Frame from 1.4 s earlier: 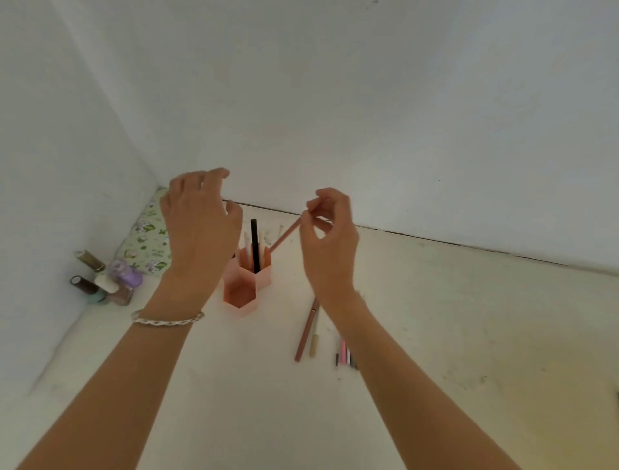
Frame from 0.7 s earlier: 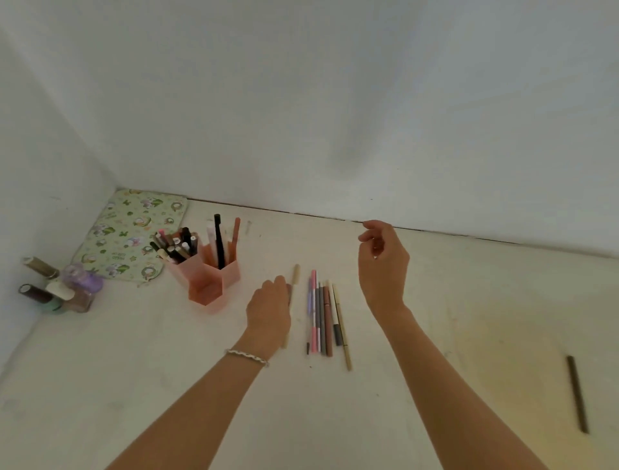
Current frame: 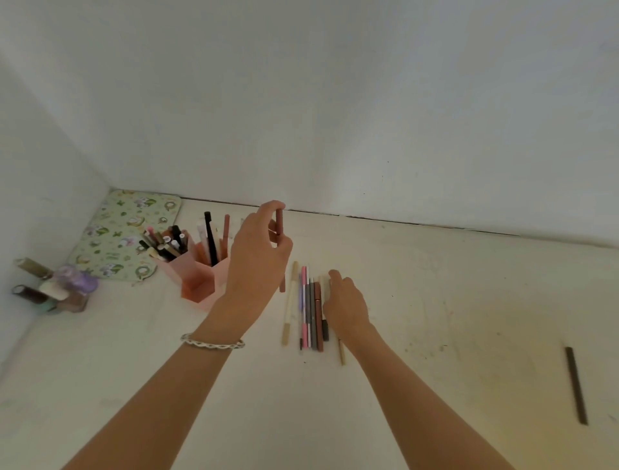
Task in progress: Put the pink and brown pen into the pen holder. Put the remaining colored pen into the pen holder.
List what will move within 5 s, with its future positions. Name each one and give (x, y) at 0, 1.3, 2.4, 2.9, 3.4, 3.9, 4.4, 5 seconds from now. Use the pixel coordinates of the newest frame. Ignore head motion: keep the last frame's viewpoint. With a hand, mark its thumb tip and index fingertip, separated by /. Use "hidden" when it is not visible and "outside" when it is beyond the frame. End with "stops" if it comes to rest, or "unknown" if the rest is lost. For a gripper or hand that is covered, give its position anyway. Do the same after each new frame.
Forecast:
reddish brown pen: (280, 247) (204, 244) (204, 244) (204, 244) (204, 244) (204, 244) hidden hidden
beige pen: (289, 302) (286, 272) (191, 197) (202, 229) stops
thin gold pen: (339, 341) (226, 236) (226, 236) hidden hidden hidden hidden hidden
cream pen with dark cap: (324, 310) (324, 310) (315, 236) (225, 234) (222, 251) stops
thin lavender pen: (300, 309) (300, 309) (300, 309) (300, 309) (300, 309) (288, 289) (188, 187) (204, 240)
brown pen with silver ring: (318, 316) (318, 316) (318, 316) (318, 316) (318, 316) (318, 316) (325, 275) (221, 229)
left hand: (281, 233)/(285, 203) (287, 287)/(281, 276) (192, 190)/(178, 157) (168, 213)/(168, 182) (271, 278)/(270, 265) (290, 279)/(284, 266) (200, 193)/(183, 151) (157, 213)/(151, 173)
right hand: (336, 298)/(331, 277) (344, 237)/(335, 217) (317, 229)/(326, 197) (227, 235)/(225, 211) (313, 241)/(310, 214) (338, 281)/(334, 265) (326, 284)/(326, 262) (241, 224)/(245, 199)

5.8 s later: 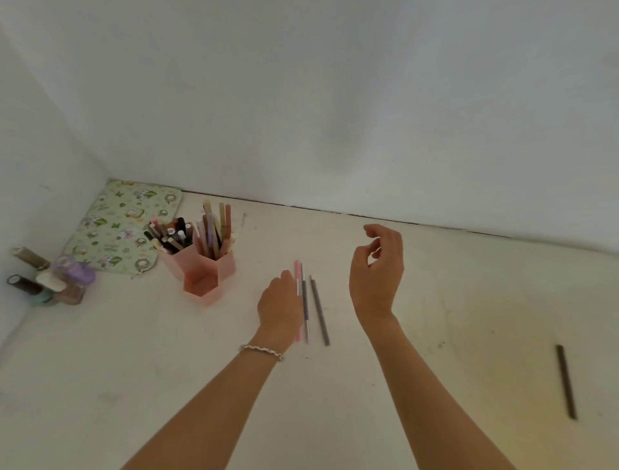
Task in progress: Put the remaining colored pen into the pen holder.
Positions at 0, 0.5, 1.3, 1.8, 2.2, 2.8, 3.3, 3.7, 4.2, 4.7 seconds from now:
pink and silver pen: (299, 296) (296, 206) hidden hidden hidden hidden hidden hidden hidden (235, 229)
gray pen: (320, 311) (323, 313) (286, 233) (210, 220) hidden hidden hidden hidden hidden hidden
gray pen with clear ends: (306, 303) (306, 303) (306, 303) (306, 303) (354, 302) (412, 301) (534, 326) (469, 280) (233, 195) (184, 190)
dark brown pen: (566, 381) (566, 381) (566, 381) (566, 381) (566, 381) (566, 381) (530, 343) (500, 312) (326, 218) (307, 205)
left hand: (292, 293)/(289, 282) (300, 210)/(271, 142) (200, 217)/(196, 202) (157, 219)/(152, 182) (255, 250)/(254, 234) (395, 306)/(391, 288) (507, 322)/(508, 312) (446, 277)/(444, 260) (233, 201)/(177, 128) (198, 202)/(167, 140)
right hand: (368, 250)/(365, 227) (327, 294)/(327, 280) (295, 236)/(313, 201) (219, 235)/(222, 211) (291, 226)/(298, 190) (487, 318)/(500, 289) (561, 381)/(575, 350) (505, 322)/(525, 282) (324, 225)/(350, 175) (302, 212)/(335, 164)

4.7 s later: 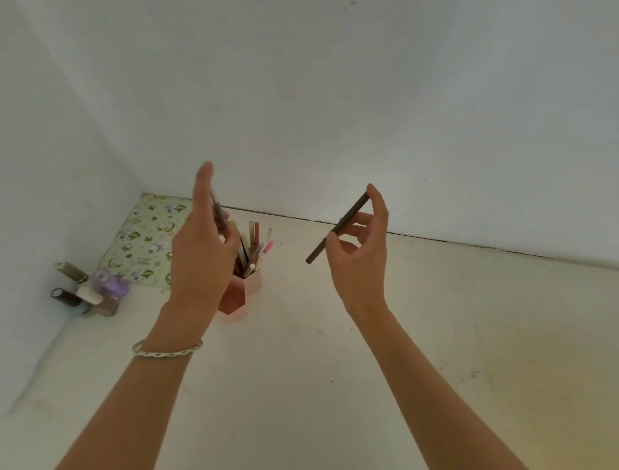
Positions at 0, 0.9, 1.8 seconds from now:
pink hexagonal pen holder: (239, 292) (239, 292) (236, 240)
left hand: (229, 222)/(203, 164) (166, 227)/(146, 190) (215, 208)/(201, 191)
right hand: (332, 234)/(368, 187) (240, 261)/(237, 241) (215, 263)/(246, 231)

